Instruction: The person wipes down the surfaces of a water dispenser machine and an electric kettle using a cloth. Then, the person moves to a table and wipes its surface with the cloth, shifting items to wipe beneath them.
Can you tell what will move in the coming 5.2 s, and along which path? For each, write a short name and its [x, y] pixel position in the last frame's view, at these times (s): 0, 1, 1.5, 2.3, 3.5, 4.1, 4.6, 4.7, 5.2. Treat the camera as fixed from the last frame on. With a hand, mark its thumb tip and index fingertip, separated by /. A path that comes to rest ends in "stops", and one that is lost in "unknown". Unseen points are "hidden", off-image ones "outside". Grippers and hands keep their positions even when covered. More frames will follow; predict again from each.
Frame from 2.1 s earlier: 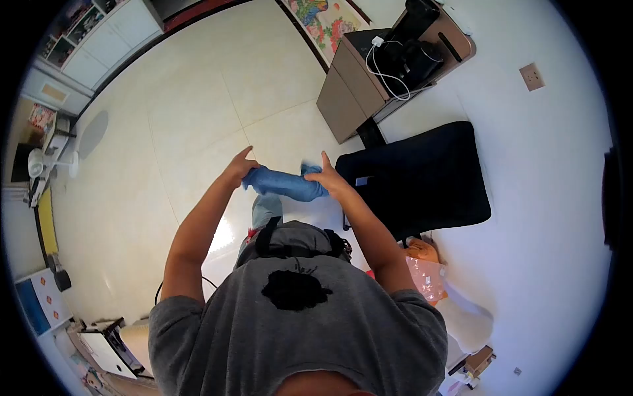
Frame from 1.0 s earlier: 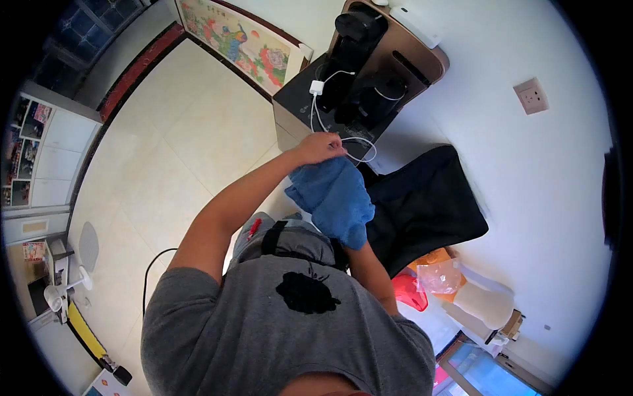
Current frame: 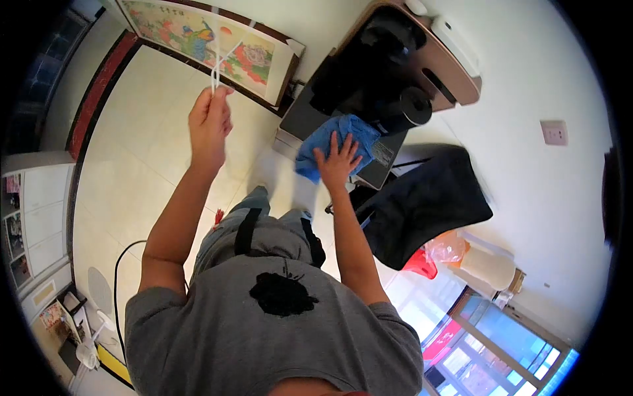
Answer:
blue cloth: [336, 147] [324, 126] [334, 138] [323, 131] [376, 163] [374, 163] [377, 146] [373, 148] [350, 109]
white charger with cable: [218, 69] [180, 175] [154, 145] [214, 126] [388, 219] stops
black electric kettle: [405, 109] [405, 109] [405, 109] [405, 109] [405, 109] [401, 108] [288, 100] [273, 99] [257, 96]
left hand: [219, 89]/[232, 92] [168, 177]/[169, 180] [140, 163]/[139, 163] [213, 139]/[207, 126] [343, 150]/[330, 144] [385, 119]/[382, 107] [257, 123]/[256, 113] [243, 123]/[241, 114] [230, 123]/[228, 114]
right hand: [322, 148]/[339, 133] [313, 129]/[320, 111] [319, 142]/[331, 126] [305, 143]/[310, 126] [368, 160]/[375, 149] [362, 161]/[371, 150] [382, 134]/[393, 128] [371, 138]/[385, 131] [347, 95]/[360, 87]

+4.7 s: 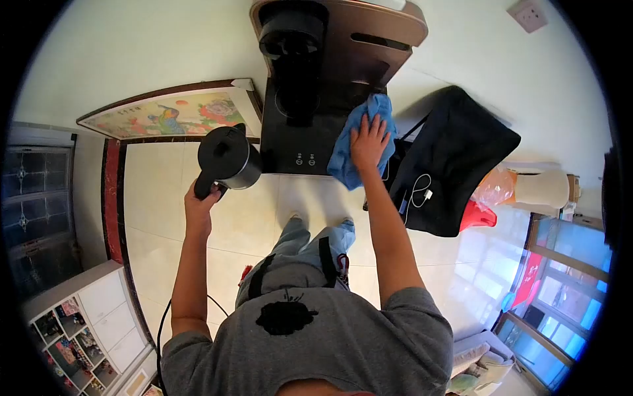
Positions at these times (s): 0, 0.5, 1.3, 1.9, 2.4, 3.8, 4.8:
blue cloth: [362, 139] [319, 114] [298, 144] [369, 128] [330, 129] [375, 162] [341, 65]
black electric kettle: [230, 158] [216, 162] [209, 160] [246, 151] [232, 154] [347, 90] [232, 137]
left hand: [218, 192]/[213, 185] [209, 198]/[203, 191] [202, 194]/[197, 187] [231, 185]/[226, 175] [221, 190]/[215, 180] [335, 120]/[328, 110] [225, 169]/[219, 164]
right hand: [354, 130]/[364, 115] [307, 103]/[315, 87] [283, 156]/[282, 135] [368, 113]/[376, 100] [308, 129]/[317, 109] [376, 173]/[378, 163] [337, 59]/[350, 55]

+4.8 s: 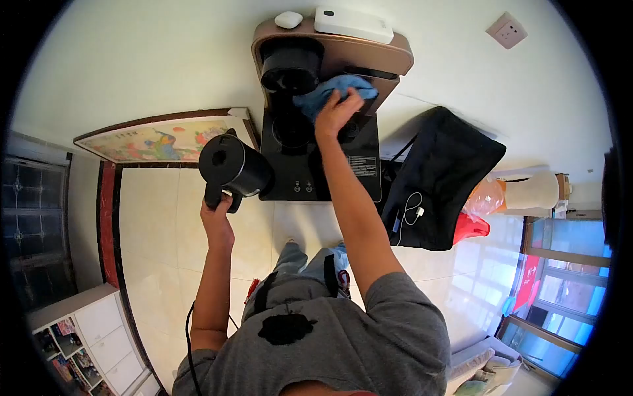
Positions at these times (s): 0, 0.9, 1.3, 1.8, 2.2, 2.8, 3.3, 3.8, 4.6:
blue cloth: [333, 95] [368, 121] [368, 166] [366, 172] [365, 184] [290, 158] [272, 179] [245, 212] [242, 171]
black electric kettle: [234, 166] [246, 170] [276, 149] [347, 112] [362, 113] stops
left hand: [228, 196]/[222, 192] [238, 199]/[232, 194] [267, 178]/[261, 167] [338, 135]/[331, 127] [351, 136]/[345, 128] [335, 149]/[317, 128] [241, 202]/[241, 201] [241, 206]/[254, 216] [241, 180]/[256, 181]
right hand: [329, 90]/[341, 85] [387, 112]/[391, 104] [359, 158]/[368, 143] [361, 160]/[371, 146] [360, 185]/[370, 170] [283, 184]/[278, 165] [274, 213]/[262, 195] [261, 194]/[249, 186] [285, 168]/[285, 148]

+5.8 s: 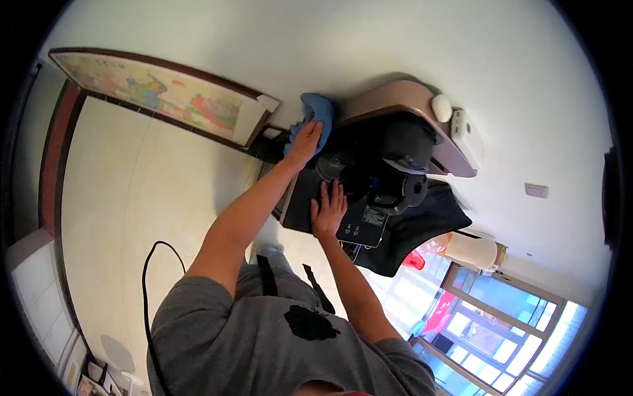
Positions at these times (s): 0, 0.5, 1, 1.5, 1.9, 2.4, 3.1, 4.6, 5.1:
blue cloth: [312, 121] [362, 102] [383, 95] [364, 115] [392, 101] [406, 99] [406, 98] [457, 144] [429, 130]
small white earbud case: [441, 108] [441, 108] [441, 108] [446, 109] [442, 104] [494, 144] [479, 139] [485, 249] [493, 191]
white power bank: [467, 139] [467, 139] [467, 139] [467, 139] [467, 139] [467, 139] [465, 135] [490, 228] [487, 165]
left hand: [320, 123]/[321, 120] [369, 112]/[368, 105] [391, 96]/[390, 97] [371, 103]/[372, 102] [402, 107]/[398, 94] [420, 112]/[419, 93] [418, 110]/[419, 92] [467, 177]/[474, 169] [428, 118]/[417, 103]
right hand: [313, 199]/[324, 182] [313, 199]/[325, 182] [322, 198]/[330, 186] [434, 111]/[453, 100] [436, 109]/[446, 101] [497, 149]/[492, 138] [460, 155]/[485, 133] [482, 237]/[491, 241] [480, 181]/[505, 183]

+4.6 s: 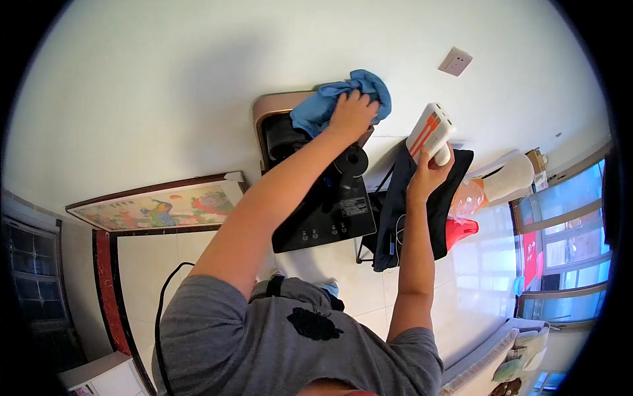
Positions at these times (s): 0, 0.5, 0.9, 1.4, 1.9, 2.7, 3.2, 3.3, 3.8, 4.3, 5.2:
blue cloth: [338, 102] [282, 117] [217, 163] [226, 178] [230, 192] [332, 239] [372, 209] [367, 196] [363, 188] [347, 214] [363, 220]
small white earbud case: [442, 154] [375, 102] [359, 94] [348, 92] [285, 94] [291, 91] [291, 91] [291, 91] [291, 91] hidden hidden
white power bank: [429, 132] [351, 92] [344, 90] [343, 90] [341, 92] [341, 92] [341, 92] [341, 92] [341, 92] hidden hidden
left hand: [372, 115]/[372, 105] [267, 113]/[262, 110] [200, 146]/[210, 141] [206, 161]/[219, 158] [212, 177]/[223, 175] [312, 239]/[320, 235] [313, 236]/[320, 220] [318, 238]/[326, 222] [318, 242]/[326, 226] [318, 243]/[324, 227] [323, 239]/[329, 224]
right hand: [424, 146]/[444, 141] [359, 108]/[376, 86] [359, 103]/[357, 81] [345, 99]/[346, 77] [288, 100]/[286, 80] [343, 235]/[339, 227] [362, 214]/[375, 205] [365, 205]/[369, 198] [369, 192]/[361, 187] [351, 207]/[345, 209] [365, 227]/[361, 221]

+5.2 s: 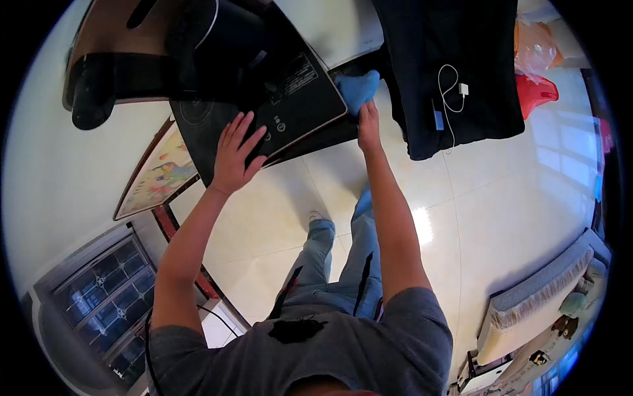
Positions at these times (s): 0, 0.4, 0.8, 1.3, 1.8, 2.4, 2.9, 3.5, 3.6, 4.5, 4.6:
blue cloth: [357, 90] [389, 96] [286, 152] [281, 167] [279, 161] [323, 137] [298, 145] [280, 152] [318, 133] [344, 116] [348, 131]
gray-brown upper dispenser cabinet door: [312, 144] [312, 144] [312, 144] [292, 150] [283, 151] [283, 151] [283, 151] [283, 151] [283, 151] [287, 139] [291, 148]
left hand: [264, 154]/[264, 128] [253, 158]/[250, 136] [208, 179]/[207, 165] [211, 178]/[211, 162] [207, 188]/[206, 163] [212, 179]/[205, 162] [205, 179]/[199, 159] stops
right hand: [362, 101]/[357, 92] [402, 100]/[397, 84] [272, 161]/[294, 146] [274, 170]/[266, 166] [266, 171]/[264, 164] [316, 136]/[341, 131] [291, 150]/[274, 147] [284, 155]/[262, 164] [309, 137]/[296, 136] [357, 120]/[364, 101] [361, 134]/[370, 118]

